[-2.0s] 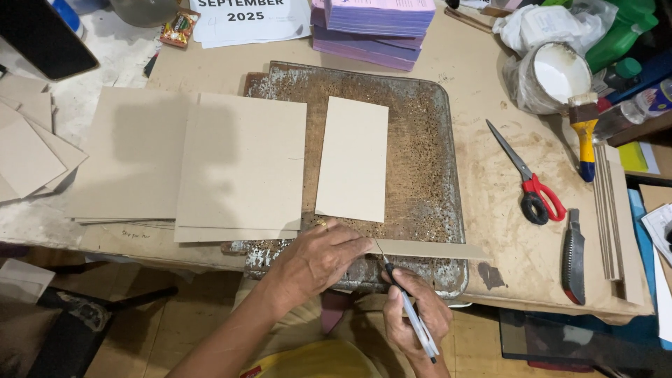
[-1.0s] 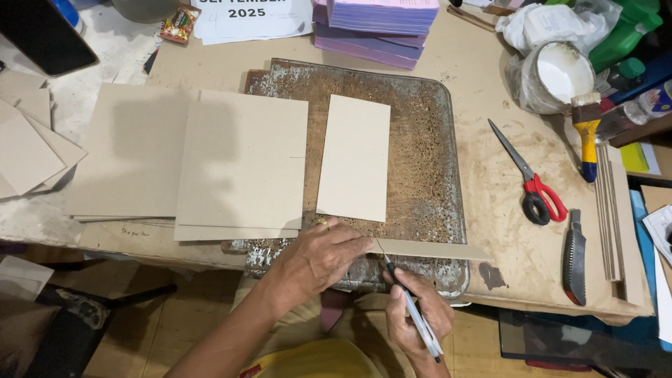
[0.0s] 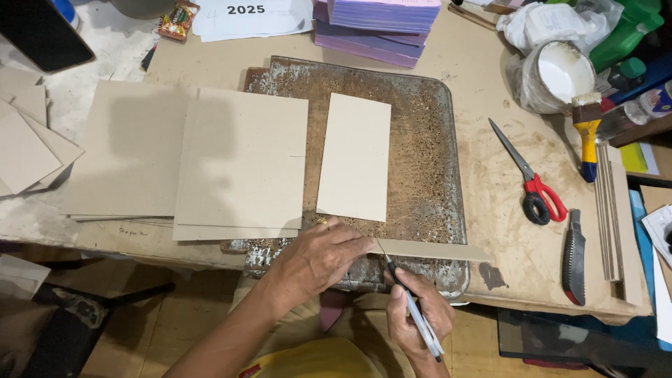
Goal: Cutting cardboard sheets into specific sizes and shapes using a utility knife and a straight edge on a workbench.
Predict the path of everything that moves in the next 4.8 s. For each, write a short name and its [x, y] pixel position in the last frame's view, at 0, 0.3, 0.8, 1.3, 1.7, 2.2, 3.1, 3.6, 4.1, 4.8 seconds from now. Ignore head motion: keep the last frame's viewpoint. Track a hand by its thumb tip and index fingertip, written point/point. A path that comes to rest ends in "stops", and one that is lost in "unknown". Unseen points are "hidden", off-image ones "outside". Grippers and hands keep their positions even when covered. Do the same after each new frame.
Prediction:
pen with black grip: [413, 310] [412, 311] [416, 313] [535, 242] [513, 221] stops
narrow marked cardboard strip: [420, 249] [419, 249] [419, 249] [424, 258] [407, 268] [438, 257] [478, 243] [525, 225] [501, 221] [447, 220]
small rectangular cardboard panel: [355, 156] [355, 156] [355, 156] [355, 156] [355, 156] [355, 156] [355, 156] [355, 156] [365, 191] [357, 182]
left hand: [360, 253]/[372, 242] [361, 253]/[371, 243] [362, 253]/[370, 242] [361, 255]/[373, 250] [358, 252]/[372, 261] [94, 39]/outside outside [343, 125]/[357, 81] [393, 155]/[371, 119] [265, 208]/[175, 149]
right hand: [395, 286]/[397, 272] [394, 288]/[397, 273] [395, 288]/[396, 275] [535, 252]/[531, 213] [463, 263]/[482, 213] unknown

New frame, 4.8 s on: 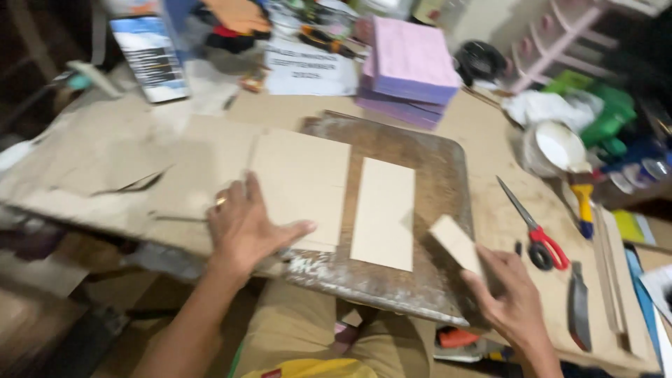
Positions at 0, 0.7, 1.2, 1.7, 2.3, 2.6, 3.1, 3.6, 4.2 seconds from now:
narrow marked cardboard strip: [462, 250] [435, 254] [437, 254] [434, 255] [430, 252] [432, 255] stops
large cardboard sheet with pen mark: [299, 187] [302, 184] [303, 183] [305, 186] [305, 179] [322, 178] [291, 181] [290, 178] [275, 224]
large plain cardboard sheet: [313, 248] [313, 248] [313, 248] [310, 242] [293, 238] [313, 241] [272, 235] [270, 174] [270, 174]
left hand: [313, 222]/[248, 169] [307, 239]/[250, 197] [308, 231]/[247, 198] [287, 223]/[251, 195] [281, 183]/[259, 182] [287, 184]/[271, 162] [296, 201]/[262, 132] [295, 157]/[281, 107] [255, 235]/[221, 174]
right hand: [466, 278]/[474, 247] [435, 270]/[431, 245] stops

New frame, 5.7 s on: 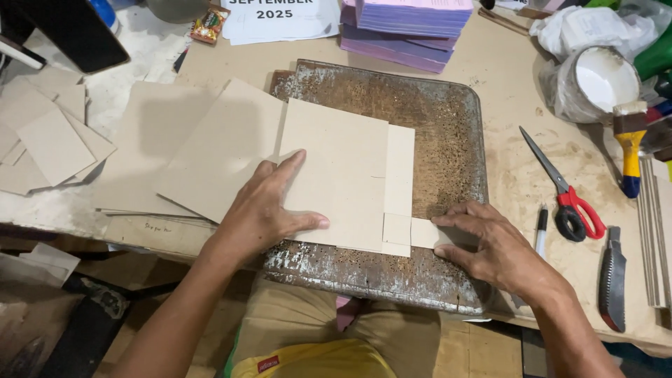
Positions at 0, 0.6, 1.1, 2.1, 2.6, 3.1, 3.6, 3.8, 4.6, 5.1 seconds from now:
left hand: [326, 226]/[300, 150] [325, 232]/[299, 152] [330, 234]/[303, 158] [340, 254]/[367, 250] [348, 252]/[370, 249] [354, 229]/[310, 162] [354, 220]/[312, 156] stops

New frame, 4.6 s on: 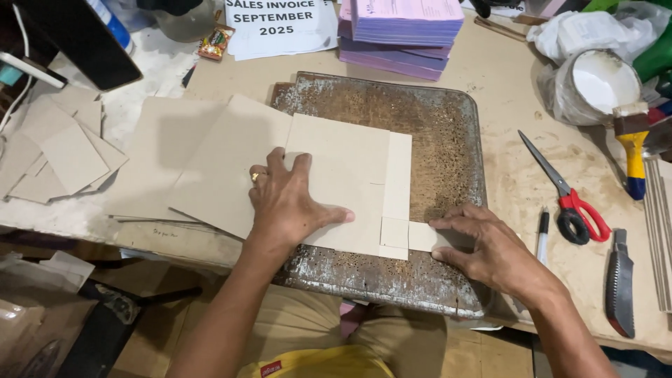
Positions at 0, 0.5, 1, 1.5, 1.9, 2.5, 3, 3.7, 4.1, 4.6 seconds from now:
narrow marked cardboard strip: [434, 238] [433, 237] [433, 237] [433, 238] [434, 237] [433, 238] [434, 238] [437, 240] [443, 226] [437, 151]
left hand: [349, 220]/[307, 161] [348, 220]/[305, 163] [347, 220]/[305, 163] [346, 221]/[304, 163] [350, 219]/[306, 163] [351, 223]/[307, 163] [376, 240]/[375, 178] [379, 242]/[373, 183] [373, 226]/[377, 177] [374, 222]/[388, 155]
right hand: [441, 258]/[431, 229] [441, 257]/[432, 229] [440, 256]/[430, 229] [439, 257]/[432, 228] [440, 256]/[432, 227] [438, 257]/[430, 227] [432, 254]/[428, 229] [431, 252]/[424, 227] [444, 237]/[438, 210] [434, 161]/[427, 141]

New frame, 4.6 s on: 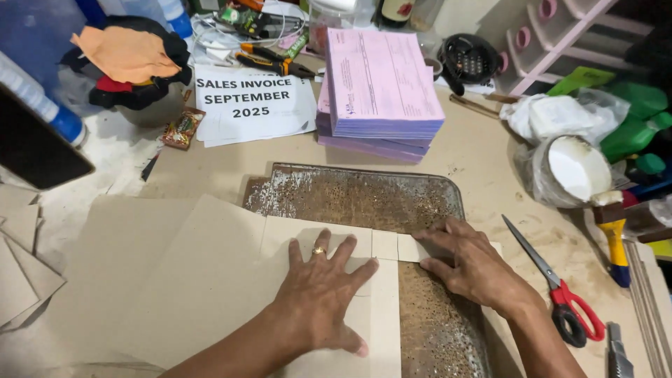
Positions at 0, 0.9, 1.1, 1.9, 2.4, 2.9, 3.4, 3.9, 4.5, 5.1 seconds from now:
narrow marked cardboard strip: [425, 249] [426, 252] [427, 252] [424, 252] [424, 251] [423, 252] [433, 318] [435, 372] stops
left hand: [363, 356]/[375, 262] [368, 354]/[379, 264] [368, 354]/[379, 263] [368, 355]/[377, 263] [366, 355]/[377, 261] [368, 353]/[376, 252] [364, 356]/[368, 253] outside/[370, 252] outside/[369, 255] outside/[368, 262]
right hand: [423, 262]/[414, 236] [422, 265]/[411, 236] [422, 267]/[412, 237] [421, 267]/[411, 236] [422, 266]/[412, 237] [421, 268]/[415, 239] [447, 340]/[428, 299] outside/[419, 353] outside/[417, 350] outside/[416, 355]

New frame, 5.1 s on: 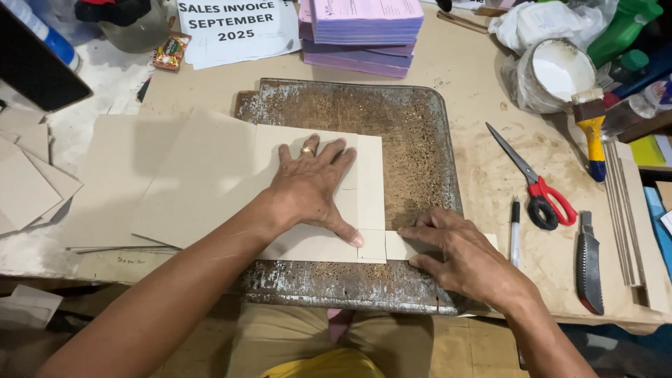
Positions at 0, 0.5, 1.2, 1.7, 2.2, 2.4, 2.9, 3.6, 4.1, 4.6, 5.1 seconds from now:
narrow marked cardboard strip: [415, 246] [415, 245] [414, 244] [415, 244] [424, 215] [428, 164] [408, 152] [409, 153] [417, 117] [367, 126] [366, 127]
left hand: [359, 250]/[352, 156] [358, 251]/[352, 156] [354, 255]/[355, 150] [354, 256]/[355, 150] [352, 247]/[355, 149] [350, 241]/[354, 147] [348, 237]/[354, 144] [354, 237]/[360, 146] [353, 231]/[365, 150] [350, 232]/[364, 152] [349, 237]/[364, 153]
right hand: [415, 263]/[399, 234] [412, 265]/[400, 232] [410, 261]/[397, 232] [411, 261]/[395, 231] [429, 233]/[415, 202] [428, 179]/[418, 152] [406, 164]/[395, 143] [403, 168]/[392, 142] [419, 135]/[410, 110] [377, 149]/[359, 125] [361, 142]/[354, 130]

